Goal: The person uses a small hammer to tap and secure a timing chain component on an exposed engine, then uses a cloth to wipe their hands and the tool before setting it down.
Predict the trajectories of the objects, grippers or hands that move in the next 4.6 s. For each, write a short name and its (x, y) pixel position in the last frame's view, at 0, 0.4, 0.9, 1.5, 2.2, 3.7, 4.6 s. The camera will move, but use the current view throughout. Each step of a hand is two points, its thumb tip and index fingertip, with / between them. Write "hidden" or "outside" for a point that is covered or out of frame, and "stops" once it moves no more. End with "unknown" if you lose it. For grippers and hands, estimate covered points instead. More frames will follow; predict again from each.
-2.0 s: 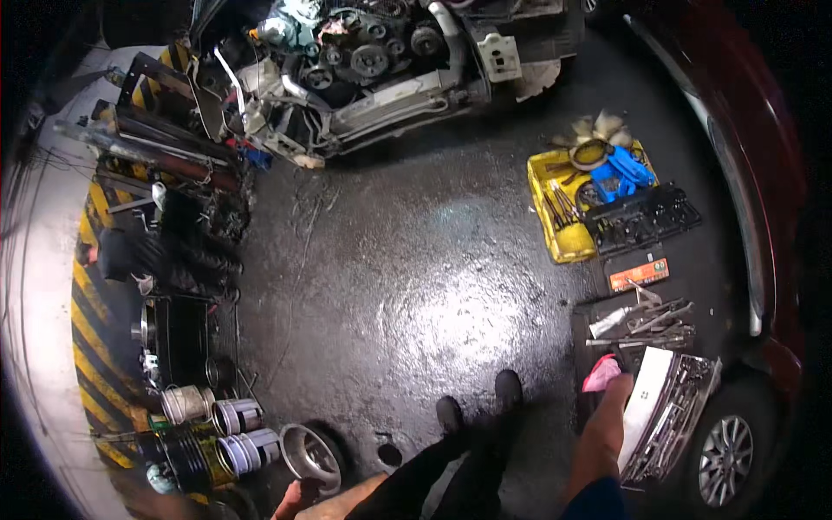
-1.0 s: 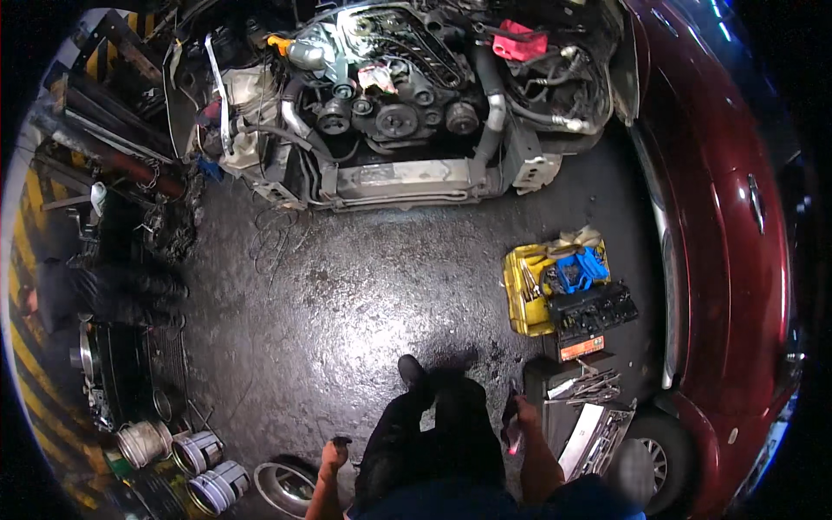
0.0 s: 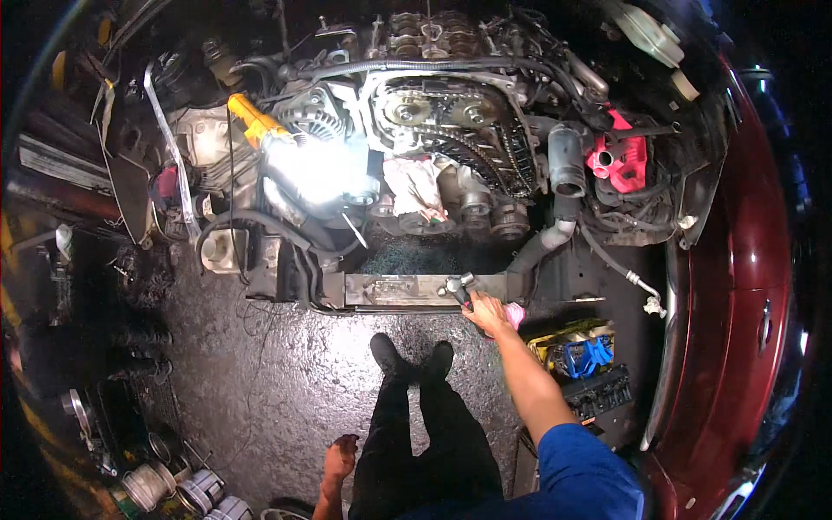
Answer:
pink and black cloth: (512, 316) (517, 318) (543, 292) (601, 226) hidden hidden hidden
left hand: (353, 445)/(358, 438) (339, 417)/(347, 410) (408, 358)/(410, 332) (450, 343)/(438, 311) (448, 166)/(413, 134) (447, 147)/(406, 103) (439, 145)/(404, 104)
right hand: (462, 308)/(473, 294) (467, 308)/(475, 295) (405, 370)/(407, 355) (609, 146)/(608, 136) (585, 55)/(589, 51) unknown

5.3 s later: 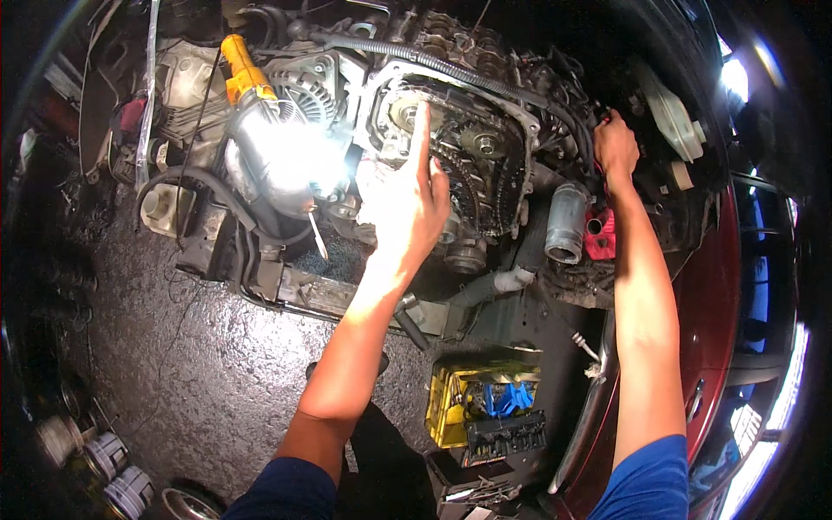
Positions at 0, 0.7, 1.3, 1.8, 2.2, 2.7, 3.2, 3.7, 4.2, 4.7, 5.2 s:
left hand: (435, 169)/(420, 109) (438, 172)/(421, 111) (438, 167)/(419, 108) (440, 170)/(423, 108) (440, 171)/(427, 110) (440, 176)/(431, 117) (440, 175)/(432, 111) (438, 176)/(433, 116) (439, 175)/(433, 117) (438, 177)/(436, 124) (436, 179)/(435, 128)

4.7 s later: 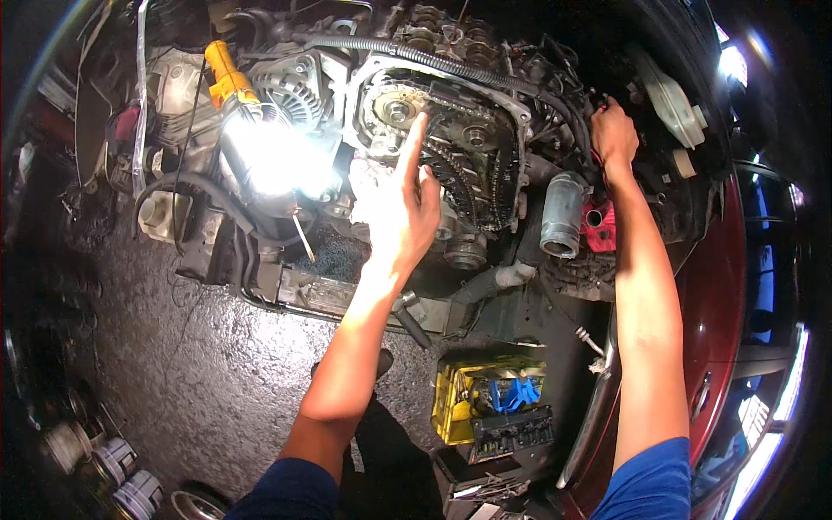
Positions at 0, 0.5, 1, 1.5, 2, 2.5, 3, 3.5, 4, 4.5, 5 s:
pink and black cloth: hidden hidden hidden hidden hidden hidden (396, 459) (396, 364) (375, 299) (370, 306) (374, 307)
small metal punch: hidden hidden hidden hidden hidden hidden (389, 400) (312, 340) hidden hidden hidden
left hand: (428, 173)/(423, 118) (426, 175)/(422, 122) (422, 181)/(426, 125) (424, 183)/(426, 125) (431, 195)/(431, 148) (381, 382)/(370, 389) (389, 412)/(388, 386) (308, 335)/(313, 336) (334, 289)/(335, 283) (360, 299)/(362, 295) (362, 300)/(365, 294)

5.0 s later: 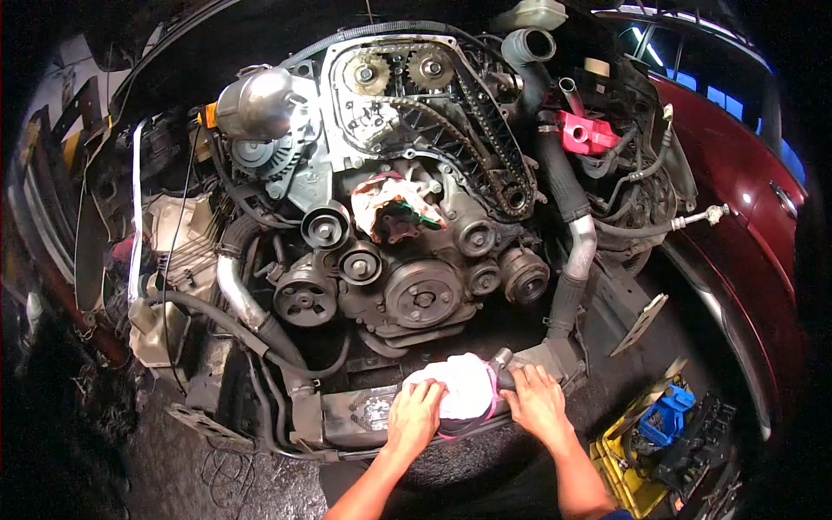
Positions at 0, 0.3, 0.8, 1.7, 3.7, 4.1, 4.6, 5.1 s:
ball-peen hammer with black handle: (503, 370) (533, 342) (473, 364) (469, 357) (466, 362) (468, 360) (469, 359) (489, 220)
pink and black cloth: (462, 394) (457, 394) (445, 389) stops
left hand: (443, 398)/(442, 387) (445, 398)/(445, 387) (400, 361)/(404, 353) (371, 77)/(374, 63) (373, 75)/(383, 59) stops
right hand: (504, 392)/(515, 372) (533, 352)/(543, 339) (473, 371)/(465, 369) (459, 378)/(455, 375) (456, 385)/(456, 380) (457, 385)/(457, 381) (458, 383)/(458, 378) (464, 257)/(487, 224)

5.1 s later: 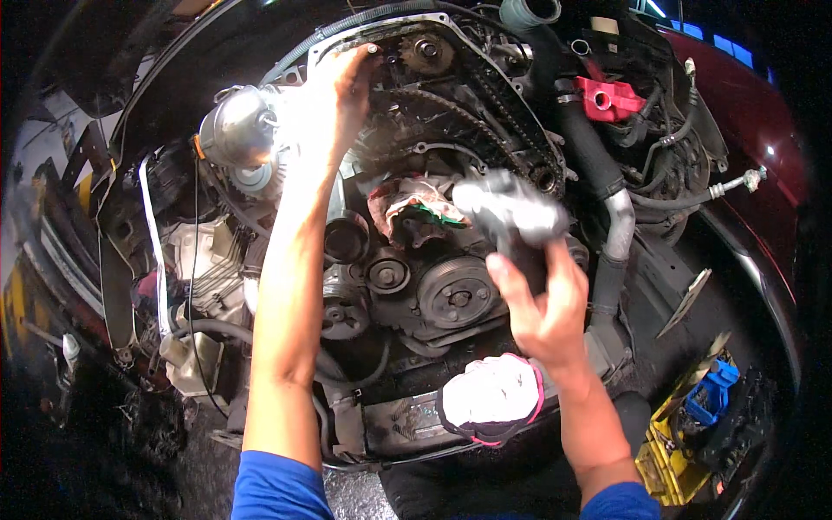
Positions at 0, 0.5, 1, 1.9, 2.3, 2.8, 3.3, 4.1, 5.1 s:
ball-peen hammer with black handle: (515, 227) (396, 46) (424, 45) (508, 111) (487, 91) (404, 50) (407, 43) (560, 213) (523, 302)
small metal punch: (372, 48) (373, 45) (375, 41) (367, 41) (376, 45) hidden hidden (390, 108) (350, 63)
left hand: (365, 66)/(370, 49) (367, 70)/(380, 55) (365, 59)/(372, 43) (365, 59)/(365, 46) (367, 61)/(373, 46) (368, 67)/(376, 51) (372, 69)/(379, 56) (374, 139)/(395, 114) (356, 81)/(361, 55)
right hand: (493, 263)/(515, 221) (393, 84)/(414, 39) (427, 71)/(443, 35) (484, 151)/(506, 122) (467, 133)/(488, 102) (404, 87)/(426, 45) (402, 86)/(425, 44) (533, 233)/(561, 201) (503, 328)/(513, 301)

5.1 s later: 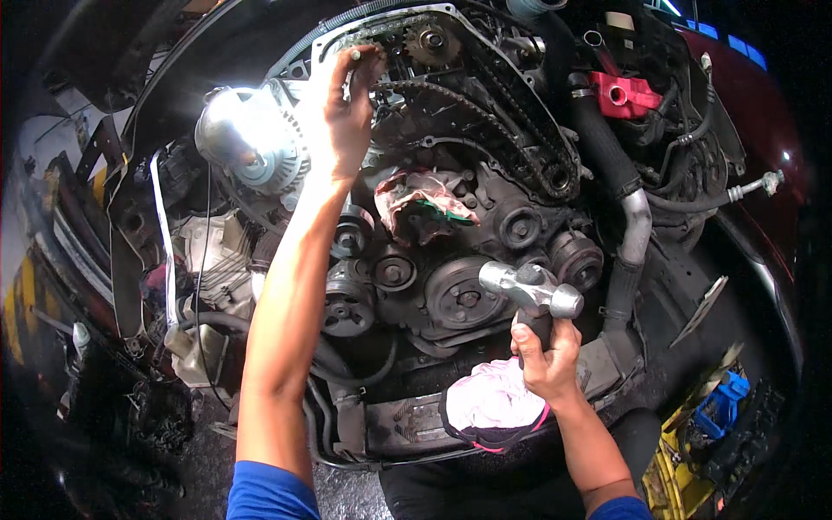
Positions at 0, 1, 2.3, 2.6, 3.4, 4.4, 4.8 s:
ball-peen hammer with black handle: (533, 304) (533, 311) (536, 274) (546, 243) (403, 36) (580, 276) (526, 341)
small metal punch: (355, 56) (364, 47) (368, 34) (373, 37) hidden hidden hidden
left hand: (363, 74)/(366, 48) (369, 64)/(369, 37) (367, 59)/(364, 36) (368, 58)/(364, 35) (382, 58)/(384, 47) (411, 154)/(419, 124) (378, 110)/(380, 61)
right hand: (511, 331)/(523, 303) (507, 339)/(520, 308) (511, 306)/(530, 270) (517, 274)/(538, 236) (405, 79)/(430, 34) (563, 304)/(560, 288) (525, 350)/(519, 347)

